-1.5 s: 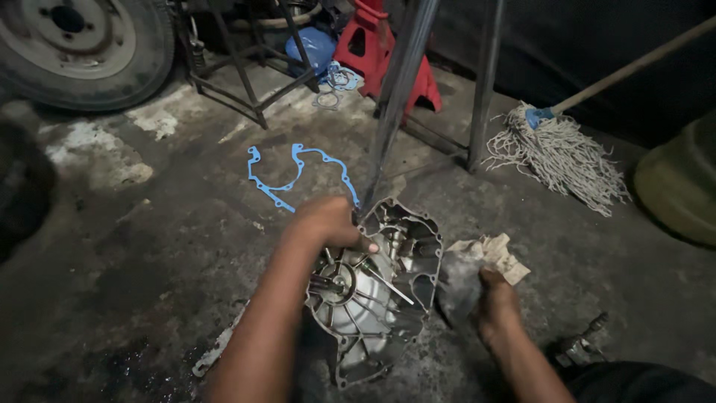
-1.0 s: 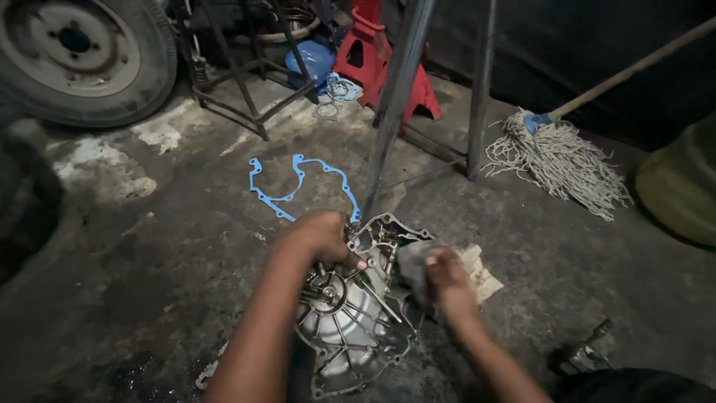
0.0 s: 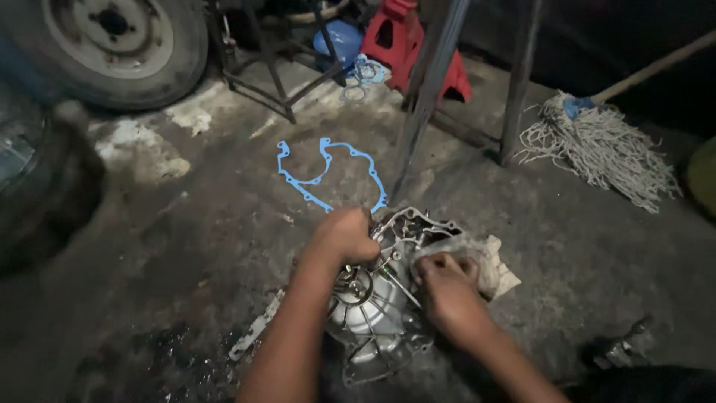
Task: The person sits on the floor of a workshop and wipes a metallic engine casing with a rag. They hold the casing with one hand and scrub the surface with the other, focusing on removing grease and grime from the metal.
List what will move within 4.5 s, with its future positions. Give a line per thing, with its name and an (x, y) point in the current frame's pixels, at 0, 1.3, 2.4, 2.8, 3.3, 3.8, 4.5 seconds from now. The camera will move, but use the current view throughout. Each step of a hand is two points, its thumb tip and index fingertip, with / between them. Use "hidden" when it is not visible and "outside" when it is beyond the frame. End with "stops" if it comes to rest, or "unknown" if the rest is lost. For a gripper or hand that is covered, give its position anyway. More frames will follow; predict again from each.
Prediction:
dirty beige rag: (475, 264) (524, 329) (507, 304) (481, 319) (492, 310) (504, 307) (497, 305)
right hand: (428, 283)/(420, 262) (584, 267)/(587, 248) (526, 252)/(526, 237) (468, 273)/(464, 257) (421, 264)/(413, 246) (428, 267)/(424, 246) (428, 249)/(431, 238)

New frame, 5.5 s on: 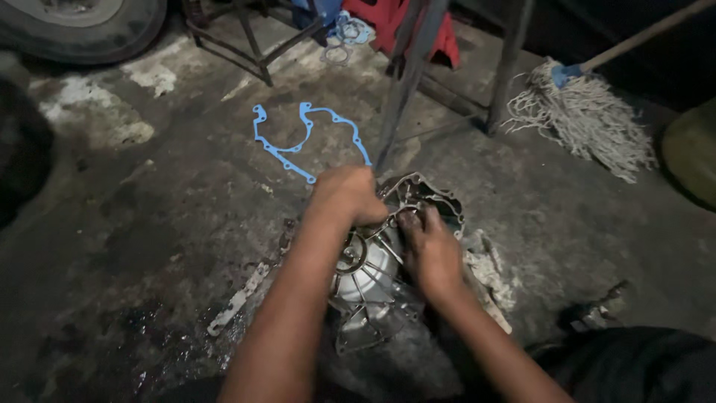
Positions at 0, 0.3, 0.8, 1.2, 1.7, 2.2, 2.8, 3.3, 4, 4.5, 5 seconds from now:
metal engine casing: (383, 260) (381, 262) (380, 253) (380, 249) (382, 251) (384, 251) (379, 249) (387, 239) (389, 250) stops
dirty beige rag: (486, 280) (483, 279) (476, 279) (476, 274) (484, 279) (465, 292) (460, 287) (472, 282) (471, 280) (468, 283) (463, 282)
left hand: (370, 209)/(363, 198) (369, 208)/(362, 194) (377, 203)/(366, 188) (374, 203)/(365, 190) (369, 205)/(363, 192) (371, 206)/(366, 193) (368, 206)/(362, 192) (378, 195)/(371, 179) (382, 202)/(375, 190) stops
right hand: (412, 239)/(399, 215) (422, 256)/(405, 231) (394, 235)/(389, 218) (394, 226)/(392, 214) (412, 268)/(398, 244) (371, 262)/(359, 239) (372, 268)/(358, 239) (385, 267)/(366, 235) (395, 238)/(395, 233) (382, 255)/(368, 230) (377, 254)/(378, 245)

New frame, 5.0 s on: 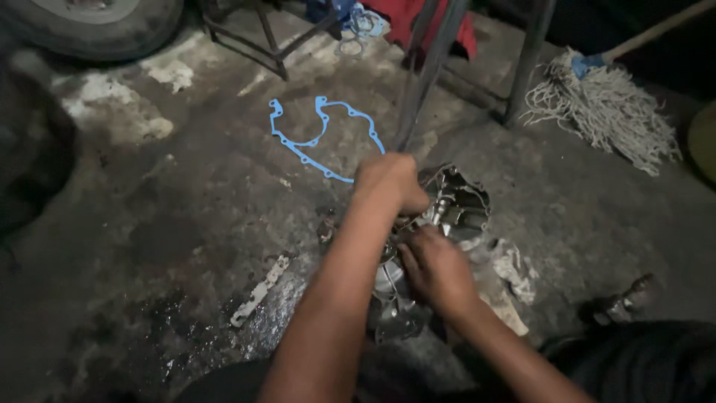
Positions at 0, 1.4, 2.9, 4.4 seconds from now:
metal engine casing: (416, 246) (423, 239) (421, 245) (439, 255)
dirty beige rag: (494, 280) (482, 291) (486, 295) (510, 293)
left hand: (411, 200)/(403, 185) (407, 200)/(401, 185) (417, 197)/(403, 181) (467, 192)/(420, 178)
right hand: (404, 250)/(405, 241) (384, 232)/(390, 225) (392, 248)/(390, 231) (420, 240)/(425, 233)

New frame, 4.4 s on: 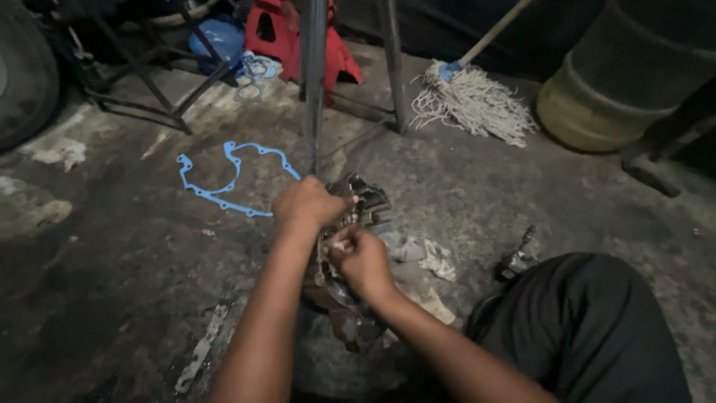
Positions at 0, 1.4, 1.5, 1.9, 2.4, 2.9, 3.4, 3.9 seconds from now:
metal engine casing: (349, 260) (348, 261) (348, 259) (348, 256) (346, 266) (351, 249) (344, 246) (339, 242)
dirty beige rag: (414, 274) (414, 270) (412, 271) (406, 271) (389, 278) (407, 263) (415, 254) (407, 260)
left hand: (356, 201)/(318, 200) (356, 198)/(319, 198) (355, 199)/(320, 198) (354, 197)/(318, 197) (353, 204)/(317, 203) (347, 202)/(314, 199) (340, 206)/(302, 197) (337, 205)/(304, 196)
right hand: (331, 252)/(335, 245) (337, 248)/(335, 247) (335, 251)/(334, 244) (329, 247)/(328, 246) (360, 221)/(357, 218) (395, 220)/(390, 215) (345, 270)/(337, 259) (339, 286)/(320, 271)

